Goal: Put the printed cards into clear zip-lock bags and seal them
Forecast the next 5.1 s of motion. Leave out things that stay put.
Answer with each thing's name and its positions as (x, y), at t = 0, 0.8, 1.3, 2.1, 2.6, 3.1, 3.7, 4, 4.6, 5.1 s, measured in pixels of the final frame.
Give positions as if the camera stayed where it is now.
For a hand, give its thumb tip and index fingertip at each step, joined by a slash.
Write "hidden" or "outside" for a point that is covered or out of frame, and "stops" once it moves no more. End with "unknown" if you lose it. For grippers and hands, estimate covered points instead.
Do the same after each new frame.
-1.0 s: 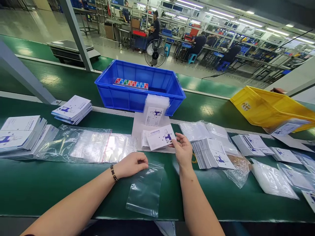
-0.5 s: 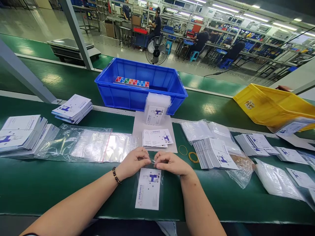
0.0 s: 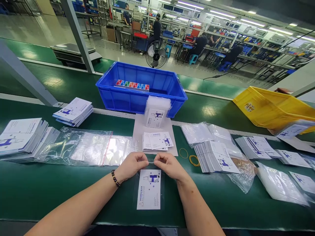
clear zip-lock bag: (119, 150) (121, 151) (135, 177) (144, 171) (140, 186) (146, 190) (147, 189) (149, 186) (148, 190) (148, 190)
white and purple printed card: (158, 140) (158, 140) (158, 140) (158, 140) (158, 140) (164, 138) (147, 191) (149, 188) (148, 192) (148, 192)
left hand: (150, 161)/(147, 165) (123, 154)/(120, 158) (147, 156)/(140, 165) (147, 158)/(141, 166) (144, 162)/(141, 165) (148, 169)/(147, 173) (151, 163)/(151, 161) (149, 160)/(145, 164) (150, 163)/(148, 167) (125, 153)/(122, 159)
right hand: (155, 162)/(156, 165) (154, 158)/(153, 162) (148, 158)/(143, 156) (152, 154)/(150, 154) (153, 166)/(156, 170) (172, 140)/(177, 135) (153, 167)/(153, 169) (153, 164)/(152, 161) (151, 165)/(152, 168) (154, 154)/(154, 158)

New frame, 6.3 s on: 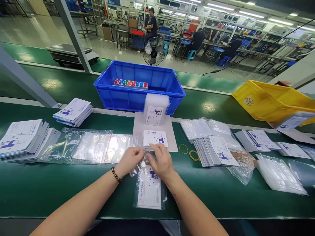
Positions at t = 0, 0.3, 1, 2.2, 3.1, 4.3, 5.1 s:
clear zip-lock bag: (140, 167) (140, 177) (147, 184) (151, 183) (149, 179) stops
white and purple printed card: (156, 138) (156, 138) (160, 137) (151, 188) (149, 183) stops
left hand: (146, 152)/(140, 159) (144, 153)/(145, 153) (146, 163)/(145, 165) (151, 161)/(148, 162) (147, 153)/(143, 157) (148, 156)/(145, 158) (146, 153)/(144, 157)
right hand: (150, 152)/(149, 149) (152, 156)/(149, 161) (168, 139)/(168, 134) (155, 158)/(155, 156) (156, 156)/(158, 159) (153, 157)/(154, 159) (154, 156)/(154, 156)

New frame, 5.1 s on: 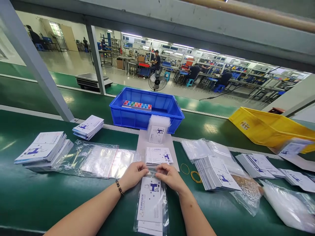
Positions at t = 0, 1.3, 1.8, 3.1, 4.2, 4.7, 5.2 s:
clear zip-lock bag: (151, 196) (150, 204) (152, 196) (151, 198) (151, 198) hidden hidden
white and purple printed card: (150, 199) (150, 207) (151, 200) (151, 201) (151, 201) hidden hidden
clear zip-lock bag: (124, 163) (124, 163) (127, 164) (145, 185) (150, 202) (150, 200) (152, 197)
white and purple printed card: (159, 155) (159, 155) (159, 155) (159, 155) (163, 155) (149, 205) (150, 202)
left hand: (148, 169)/(146, 173) (151, 174)/(151, 177) (132, 165)/(128, 168) (147, 172)/(143, 177) (149, 180)/(148, 184) (152, 173)/(151, 177) (150, 173)/(148, 176)
right hand: (156, 173)/(156, 173) (153, 175)/(155, 179) (155, 168)/(154, 171) (154, 167)/(152, 169) (174, 155)/(177, 150) (156, 180)/(156, 183) (155, 174)/(157, 176)

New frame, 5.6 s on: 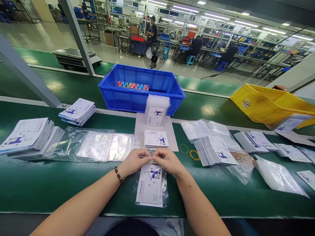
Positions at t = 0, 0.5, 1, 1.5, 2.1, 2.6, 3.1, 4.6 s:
clear zip-lock bag: (122, 147) (125, 147) (133, 156) (139, 169) (145, 165) (140, 180) (138, 188) (150, 177)
white and purple printed card: (157, 138) (157, 138) (157, 138) (157, 138) (157, 138) (157, 138) (158, 137) (149, 181)
left hand: (151, 156)/(150, 159) (127, 151)/(124, 154) (141, 149)/(137, 155) (146, 148)/(145, 155) (148, 152)/(140, 159) (145, 158)/(141, 160) (147, 160)/(145, 164) (152, 157)/(152, 152)
right hand: (154, 157)/(155, 161) (159, 147)/(159, 151) (149, 151)/(146, 149) (147, 154)/(143, 150) (151, 151)/(150, 149) (153, 160)/(158, 166) (167, 139)/(169, 133) (155, 159)/(155, 160)

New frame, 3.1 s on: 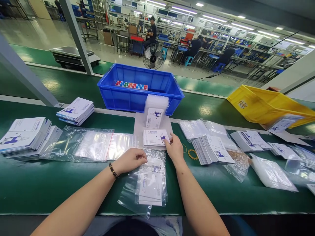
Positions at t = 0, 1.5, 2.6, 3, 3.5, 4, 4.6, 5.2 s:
clear zip-lock bag: (138, 187) (149, 176) (150, 175) (151, 172) (150, 176) stops
white and purple printed card: (157, 137) (149, 180) (150, 179) (151, 174) (150, 177) stops
clear zip-lock bag: hidden (122, 145) (122, 145) (125, 146) (140, 170) (140, 170) (146, 166) (149, 176)
left hand: (147, 159)/(145, 163) (152, 156)/(151, 151) (145, 151)/(142, 152) (127, 147)/(125, 152) (145, 147)/(144, 156) (149, 151)/(143, 159) (142, 144)/(142, 148) (144, 155)/(143, 160)
right hand: (166, 139)/(168, 133) (155, 158)/(155, 159) (154, 155)/(154, 158) (156, 149)/(155, 150) (148, 153)/(142, 149) (150, 151)/(151, 160) (149, 153)/(146, 155) (165, 139)/(168, 135)

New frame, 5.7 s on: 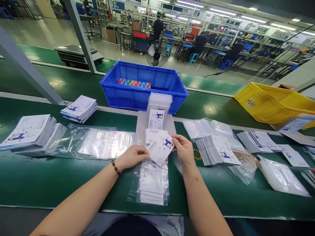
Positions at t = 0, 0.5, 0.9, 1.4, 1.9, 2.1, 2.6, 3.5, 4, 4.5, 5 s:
clear zip-lock bag: (148, 178) (151, 175) (151, 176) (153, 174) (153, 177) stops
white and purple printed card: (160, 147) (150, 180) (150, 180) (153, 178) stops
clear zip-lock bag: hidden (124, 143) (124, 143) (124, 143) (129, 143) (134, 153) (145, 167) (149, 172) (151, 176) (149, 178) (148, 179)
left hand: (150, 157)/(150, 160) (153, 154)/(153, 150) (151, 153)/(149, 156) (143, 145)/(140, 148) (137, 143)/(133, 150) (148, 148)/(138, 156) (148, 147)/(145, 155) (147, 153)/(148, 153) (147, 158)/(144, 161) (150, 160)/(147, 163) (149, 159)/(147, 164)
right hand: (172, 138)/(171, 137) (157, 158)/(157, 159) (156, 154)/(158, 157) (157, 153)/(158, 156) (155, 147)/(153, 146) (151, 149)/(148, 144) (149, 153)/(146, 151) (155, 155)/(154, 160) (166, 139)/(167, 136) (169, 138)/(171, 139) (174, 137)/(176, 139)

